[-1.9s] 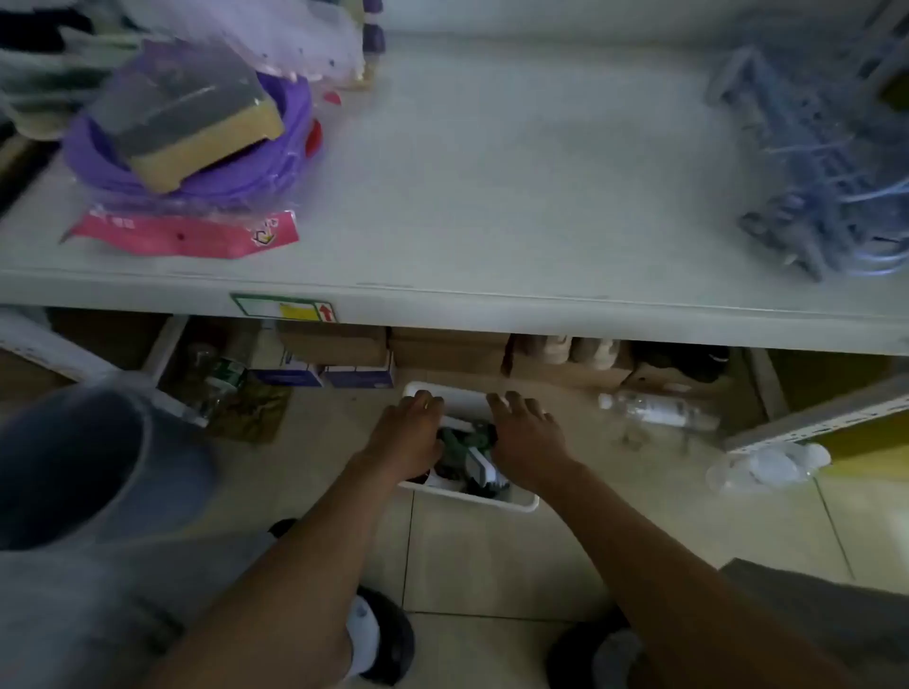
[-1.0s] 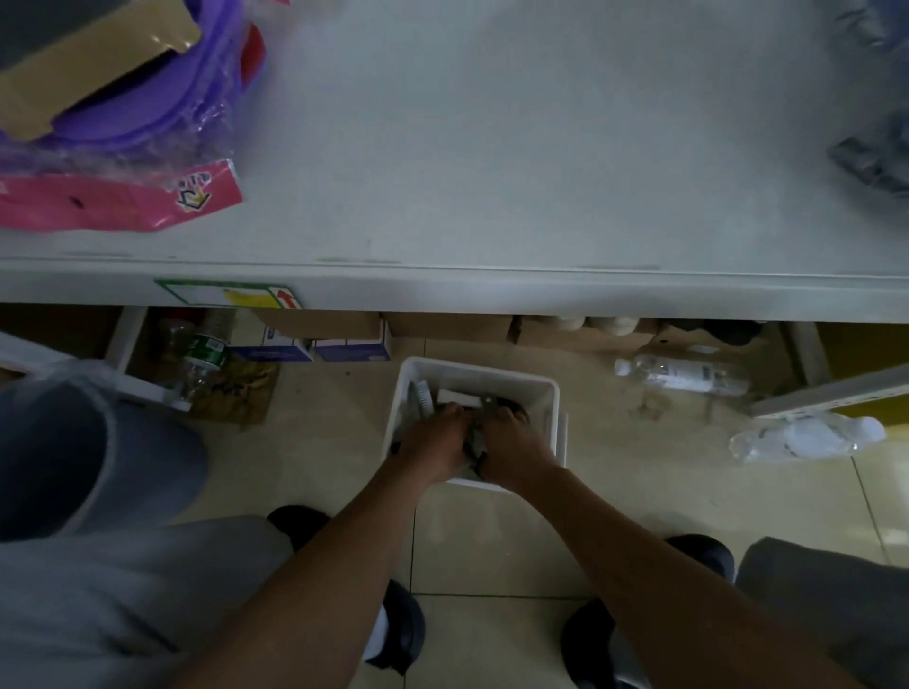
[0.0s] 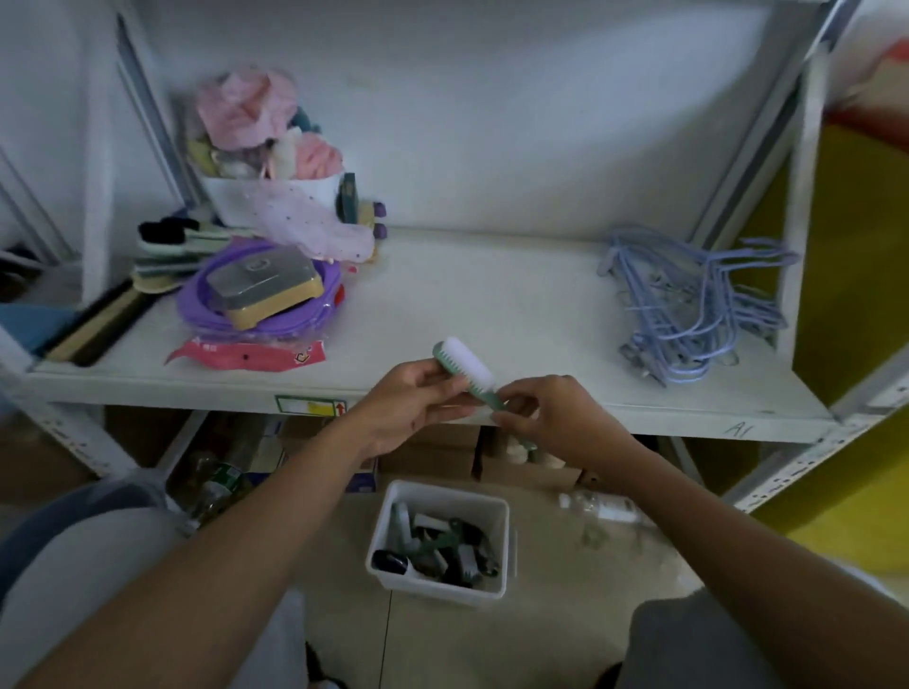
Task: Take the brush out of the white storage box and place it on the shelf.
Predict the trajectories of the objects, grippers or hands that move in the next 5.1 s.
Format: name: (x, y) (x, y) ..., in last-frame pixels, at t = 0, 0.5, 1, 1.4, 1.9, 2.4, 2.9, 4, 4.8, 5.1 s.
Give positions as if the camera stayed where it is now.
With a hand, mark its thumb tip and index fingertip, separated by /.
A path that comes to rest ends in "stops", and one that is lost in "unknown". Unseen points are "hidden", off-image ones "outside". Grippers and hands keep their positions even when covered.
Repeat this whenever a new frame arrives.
green shoe brush: (473, 378) (565, 342) (583, 352) stops
green shoe brush: hidden hidden hidden (405, 513) (403, 504) (430, 490) (516, 451) (550, 352) stops
left hand: (465, 379)/(471, 370) (482, 411)/(504, 410) (436, 497)/(449, 487) (408, 525)/(407, 501) (412, 523)/(414, 510) (422, 481)/(428, 474) (498, 418)/(489, 419) (472, 458)/(485, 455) (455, 541)/(468, 527) (460, 540)/(456, 534)
right hand: (498, 415)/(494, 400) (589, 360)/(598, 355) (479, 413)/(481, 403) (476, 482)/(474, 466) (471, 476)/(471, 465) (464, 474)/(472, 465) (483, 454)/(510, 430) (515, 411)/(515, 399) (512, 477)/(510, 473) (507, 479)/(508, 474)

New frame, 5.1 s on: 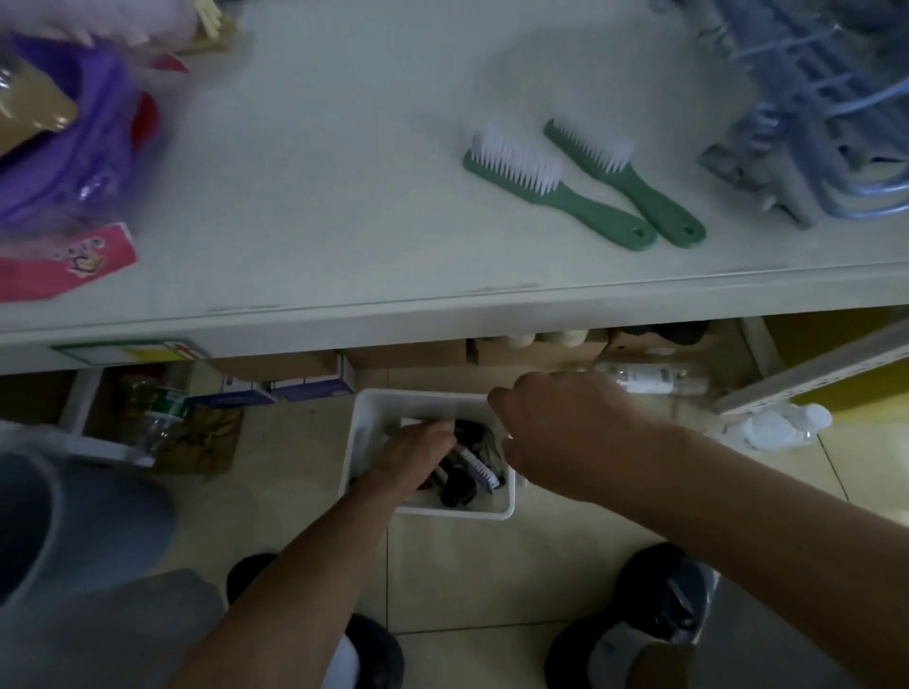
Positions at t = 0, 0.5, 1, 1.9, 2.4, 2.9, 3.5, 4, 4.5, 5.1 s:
green shoe brush: hidden (413, 455) (392, 400) (428, 208) (515, 193) (524, 127) stops
green shoe brush: hidden (442, 427) (430, 320) (507, 202) (541, 139) (562, 103) (567, 126) stops
left hand: (454, 453)/(451, 442) (379, 455)/(412, 426) (344, 360)/(366, 332) (463, 332)/(458, 281) (528, 225)/(521, 194) (472, 254)/(476, 199) (425, 460)/(439, 436) (420, 456)/(439, 429) (395, 451)/(412, 427) (312, 466)/(319, 469)
right hand: (500, 418)/(501, 406) (461, 439)/(465, 384) (428, 394)/(412, 358) (528, 256)/(558, 189) (592, 201)/(597, 153) (560, 240)/(552, 186) (465, 475)/(450, 442) (458, 477)/(461, 452) (462, 453)/(461, 442) (397, 422)/(400, 463)

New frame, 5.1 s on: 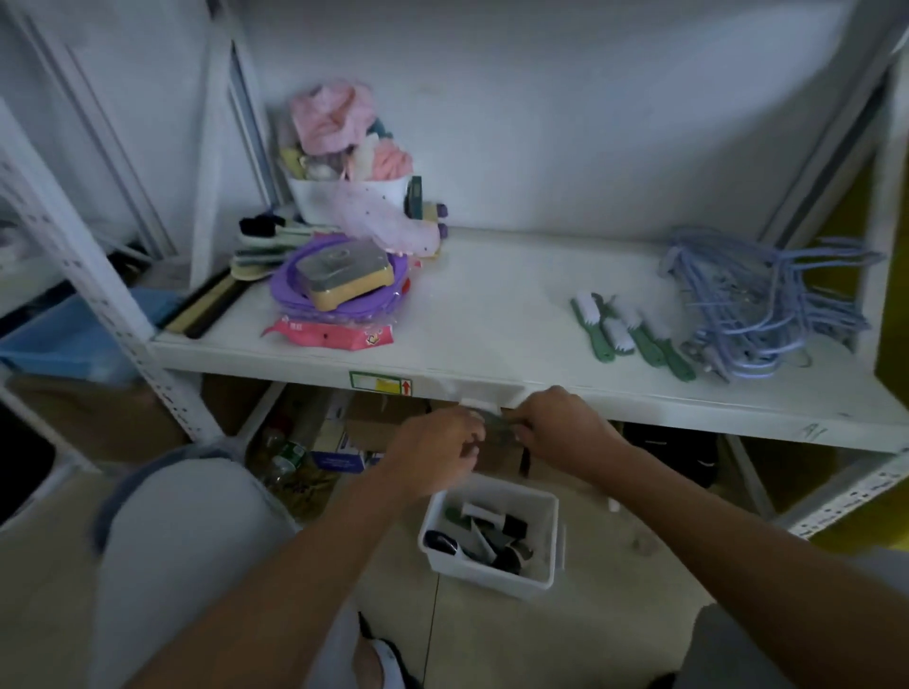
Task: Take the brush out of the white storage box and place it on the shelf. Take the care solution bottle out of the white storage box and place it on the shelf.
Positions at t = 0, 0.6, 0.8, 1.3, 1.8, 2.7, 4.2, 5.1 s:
green shoe brush: (500, 418) (538, 310) (543, 310) (567, 298) (524, 331) (527, 340) stops
gray-green shoe brush: (483, 420) (527, 332) (538, 326) (559, 326) (565, 331) stops
white care cream tube: hidden hidden hidden hidden hidden hidden (474, 541) (453, 395)
left hand: (472, 446)/(473, 450) (506, 358)/(509, 336) (516, 353)/(525, 323) (524, 332)/(544, 311) (502, 368)/(502, 379) (465, 511)/(461, 501) (466, 509)/(466, 501) (453, 404)/(446, 388)
right hand: (523, 426)/(522, 446) (550, 322)/(549, 335) (557, 318)/(553, 328) (585, 301)/(580, 301) (520, 361)/(530, 331) (521, 509)/(508, 494) (484, 541)/(489, 535) (458, 398)/(472, 394)

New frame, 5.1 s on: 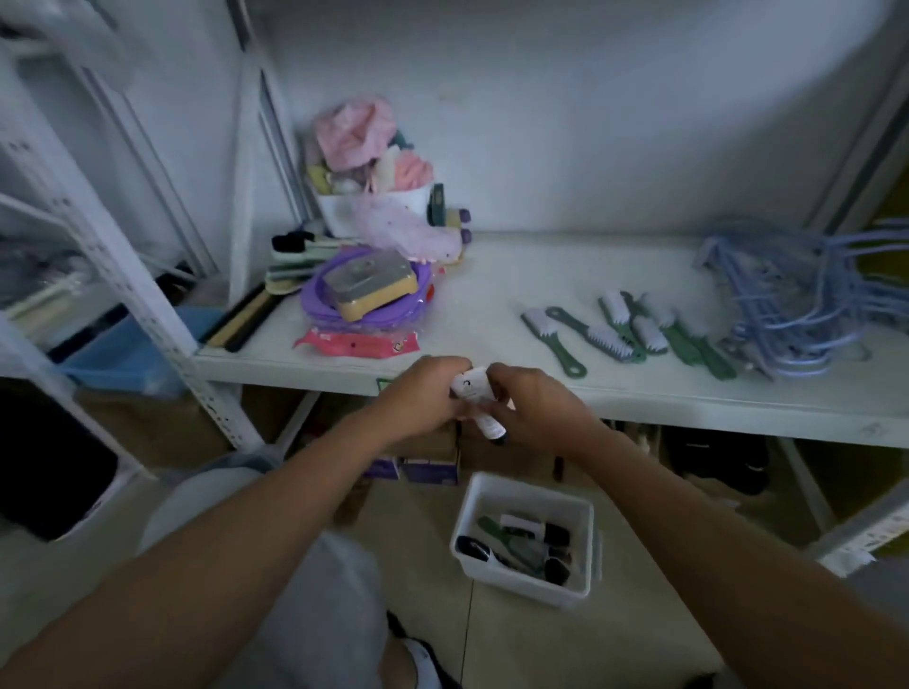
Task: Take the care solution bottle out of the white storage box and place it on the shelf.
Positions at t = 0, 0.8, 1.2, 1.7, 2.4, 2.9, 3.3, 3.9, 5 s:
white care cream tube: (479, 399) (483, 282) stops
white bottle with black cap: (486, 554) (486, 554) (486, 554) (486, 554) (504, 543) (480, 436) (461, 317) (464, 295) (455, 298)
white bottle with black cap: (547, 567) (547, 567) (547, 567) (546, 566) (532, 542) (520, 437) (509, 302) stops
left hand: (478, 409)/(470, 393) (481, 277)/(467, 260) (488, 311)/(475, 295) (500, 503)/(510, 485) (505, 539)/(493, 522) (499, 443)/(483, 399) (465, 311)/(450, 267) (466, 295)/(454, 254) (507, 509)/(510, 503)
right hand: (482, 403)/(496, 398) (545, 471)/(541, 473) (544, 521)/(531, 517) (538, 553)/(529, 543) (538, 538)/(527, 519) (494, 448)/(517, 419) (507, 313)/(521, 286) (517, 323)/(533, 294) (548, 517)/(542, 497)

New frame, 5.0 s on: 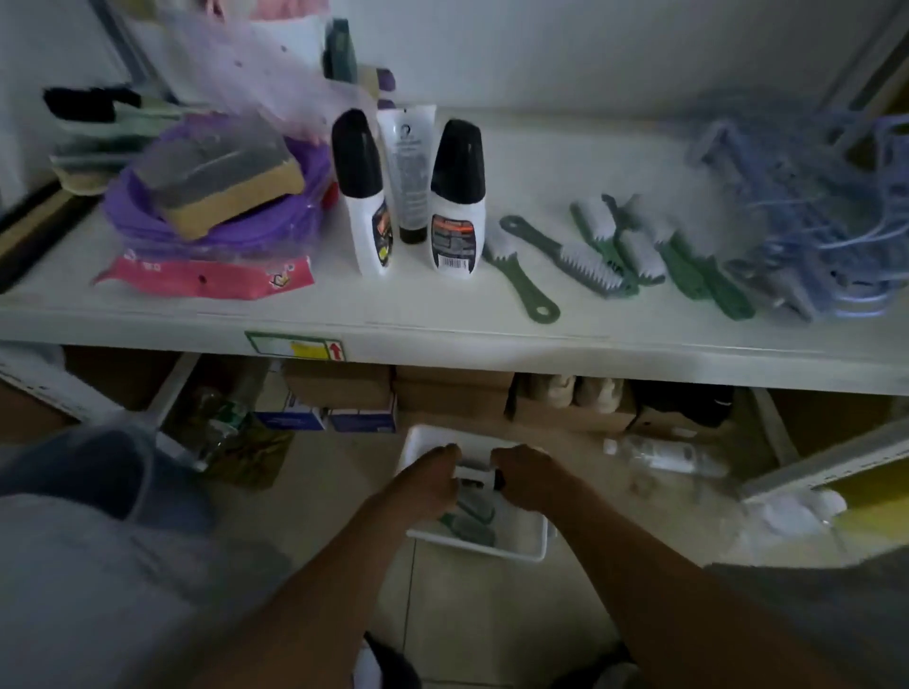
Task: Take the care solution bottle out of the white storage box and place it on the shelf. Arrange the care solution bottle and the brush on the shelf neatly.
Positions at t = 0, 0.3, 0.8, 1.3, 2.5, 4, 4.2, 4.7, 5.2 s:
white bottle with black cap: (477, 476) (471, 473) (464, 473) (465, 442) (420, 241) stops
pair of green shoe brushes: (470, 517) (470, 517) (470, 517) (470, 517) (470, 517) (440, 506) (433, 486) (429, 441) (644, 226)
left hand: (451, 478)/(455, 468) (454, 483)/(460, 459) (446, 482)/(453, 447) (441, 475)/(442, 449) (384, 302)/(350, 287) (416, 469)/(433, 457) (411, 465)/(430, 449) (402, 462)/(413, 449) (530, 355)/(563, 306)
right hand: (501, 483)/(493, 457) (487, 486)/(481, 470) (482, 479)/(485, 472) (482, 458)/(482, 430) (465, 346)/(462, 329) (445, 509)/(445, 501) (440, 487)/(438, 473) (448, 455)/(434, 421) (619, 148)/(638, 150)

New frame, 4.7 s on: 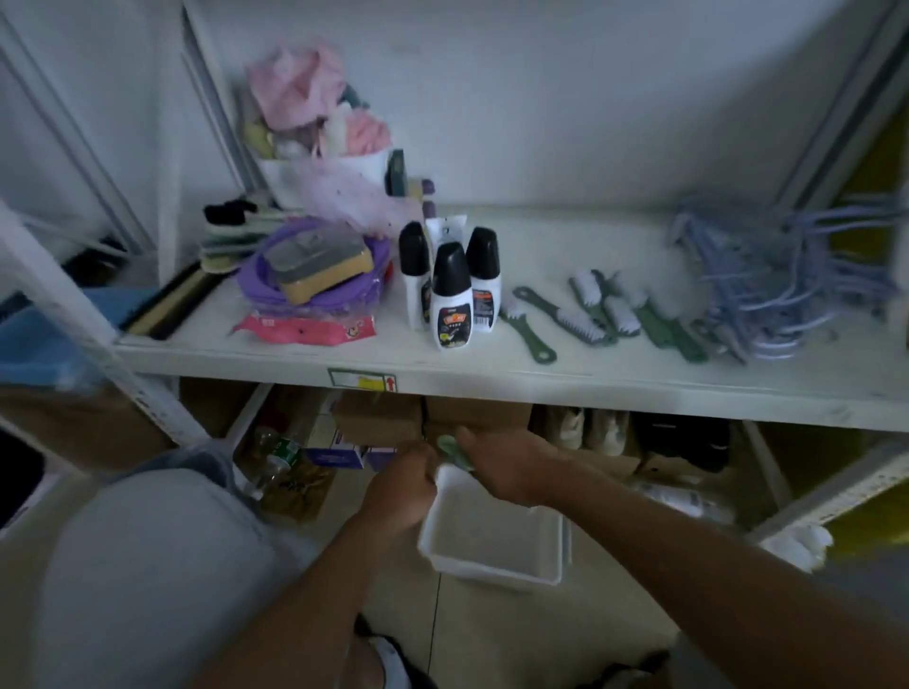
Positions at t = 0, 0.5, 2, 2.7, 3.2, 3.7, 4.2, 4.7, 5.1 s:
white bottle with black cap: (483, 280) (483, 280) (483, 280) (483, 280) (483, 280) (483, 280) (484, 275) (580, 271) (623, 273)
white bottle with black cap: (452, 297) (452, 297) (452, 297) (452, 297) (452, 297) (452, 297) (456, 303) (548, 292) (582, 294)
pair of green shoe brushes: (457, 453) (614, 293) (645, 264) (652, 268) stops
left hand: (436, 470)/(445, 463) (529, 379)/(551, 345) (632, 284)/(634, 259) (543, 278)/(557, 220) (419, 269)/(404, 258) (444, 290)/(424, 264) (453, 330)/(440, 339) (550, 306)/(537, 314) (577, 312)/(569, 310)
right hand: (473, 465)/(462, 438) (591, 242)/(607, 243) (643, 293)/(653, 250) (512, 294)/(522, 235) (490, 315)/(512, 292) (461, 310)/(504, 319) (474, 298)/(478, 266) (571, 289)/(576, 267) (610, 291)/(620, 278)

